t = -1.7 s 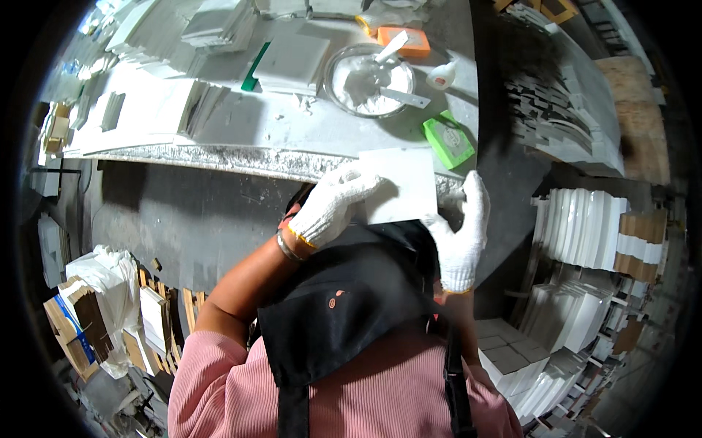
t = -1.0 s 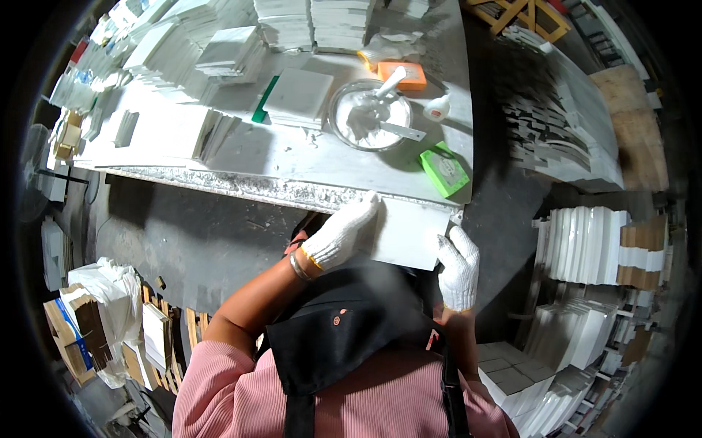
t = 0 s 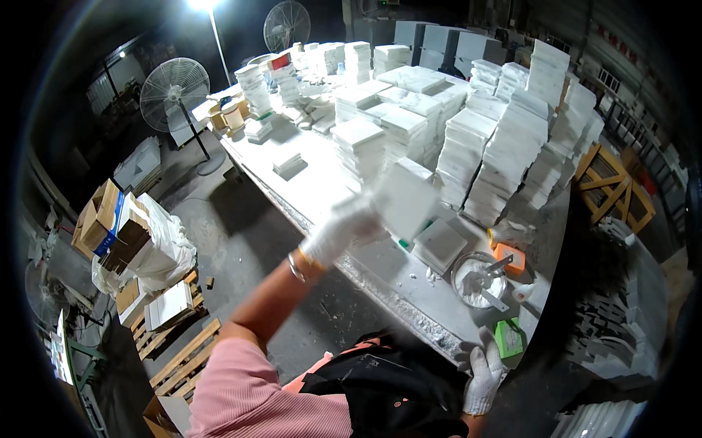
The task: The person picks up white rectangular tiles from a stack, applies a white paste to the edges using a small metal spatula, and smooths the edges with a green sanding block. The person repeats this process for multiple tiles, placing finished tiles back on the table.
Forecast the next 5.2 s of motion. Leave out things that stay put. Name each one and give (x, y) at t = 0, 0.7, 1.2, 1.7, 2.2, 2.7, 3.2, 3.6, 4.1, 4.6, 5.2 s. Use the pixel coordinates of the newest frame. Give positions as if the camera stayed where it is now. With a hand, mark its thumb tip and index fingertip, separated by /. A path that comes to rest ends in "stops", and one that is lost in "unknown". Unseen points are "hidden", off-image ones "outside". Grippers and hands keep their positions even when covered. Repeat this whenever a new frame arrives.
white square tile: (404, 199) (355, 128) stops
white square tile: (441, 243) (441, 243) (441, 243) (441, 244) (464, 345) (456, 365) (455, 364) (452, 361) (450, 360) (445, 321) (448, 305)
left hand: (372, 202)/(383, 202) (341, 123)/(336, 119) (446, 265)/(438, 219) (446, 262)/(428, 202) (453, 354)/(451, 300) (447, 365)/(456, 354) (446, 362)/(455, 354) (446, 358)/(452, 352) (445, 352)/(447, 352) (439, 317)/(445, 316) (440, 297)/(445, 301)
right hand: (478, 349)/(482, 333) (483, 376)/(485, 364) (476, 382)/(478, 370) (479, 380)/(480, 367) (468, 360)/(470, 352) (495, 353)/(505, 340) (502, 365)/(501, 356) (472, 371)/(479, 367) (469, 364)/(479, 360) (503, 317)/(510, 308) (501, 302)/(500, 292)

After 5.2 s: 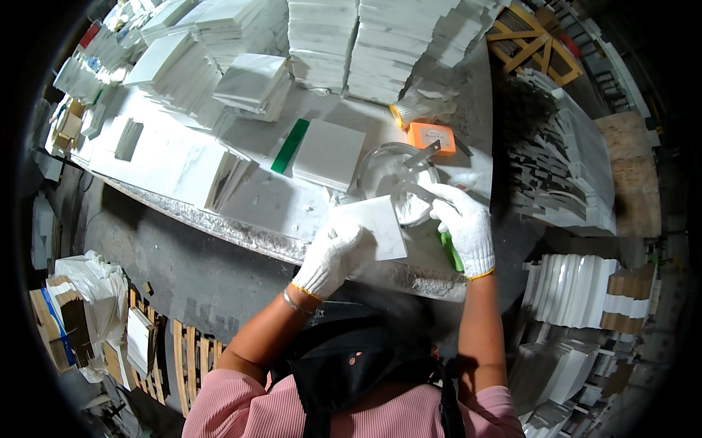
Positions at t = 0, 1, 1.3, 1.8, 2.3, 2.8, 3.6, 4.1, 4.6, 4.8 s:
small white glue bottle: (464, 180) (464, 180) (464, 180) (464, 180) (464, 180) (464, 180) (464, 180) (464, 180) (453, 199) (438, 209)
right hand: (439, 204)/(433, 189) (441, 206)/(431, 192) (443, 209)/(435, 193) (442, 207)/(436, 191) (433, 201)/(425, 190) (440, 208)/(432, 192) (448, 216)/(440, 204) (463, 195)/(479, 185) (445, 214)/(453, 190) (431, 222)/(435, 198)

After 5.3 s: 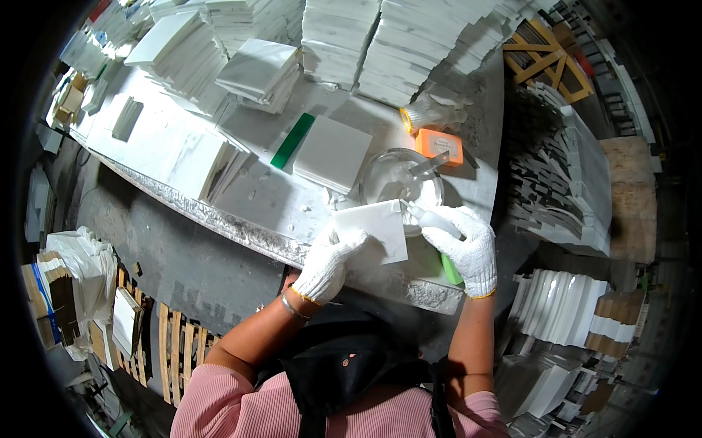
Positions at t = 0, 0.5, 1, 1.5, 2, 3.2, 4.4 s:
small white glue bottle: (435, 221) (435, 221) (446, 217) (469, 196) stops
right hand: (428, 235)/(435, 211) (428, 233)/(433, 212) (442, 226)/(447, 207) (461, 203)/(468, 192) (443, 225)/(455, 210) (442, 221)/(440, 208) (465, 206)/(474, 204)

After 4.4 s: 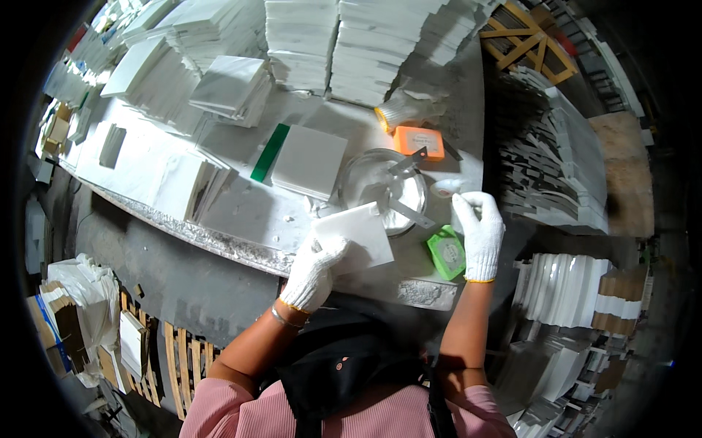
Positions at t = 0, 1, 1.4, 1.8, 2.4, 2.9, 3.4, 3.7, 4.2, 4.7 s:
white square tile: (353, 239) (355, 238) (355, 238) (355, 238) (355, 239) (353, 235) (342, 216) (343, 199) (334, 206) (343, 227)
small metal spatula: (411, 215) (411, 215) (411, 215) (411, 215) (411, 215) (411, 215) (402, 207) (399, 206) (398, 191) (442, 268)
small white glue bottle: (446, 188) (423, 220) (421, 220) (421, 219) (462, 199) (449, 186) stops
left hand: (344, 243)/(347, 223) (347, 242)/(348, 219) (348, 241)/(348, 220) (348, 241)/(347, 220) (347, 244)/(346, 220) (341, 239)/(344, 218) (339, 212)/(338, 190) (341, 199)/(332, 183) (331, 205)/(328, 189) (336, 220)/(335, 196)
right hand: (451, 201)/(461, 197) (417, 234)/(421, 210) (415, 234)/(419, 212) (415, 235)/(420, 212) (454, 207)/(459, 190) (448, 198)/(454, 178) (413, 218)/(415, 204) (412, 210)/(410, 198) (420, 208)/(421, 196) (457, 274)/(453, 273)

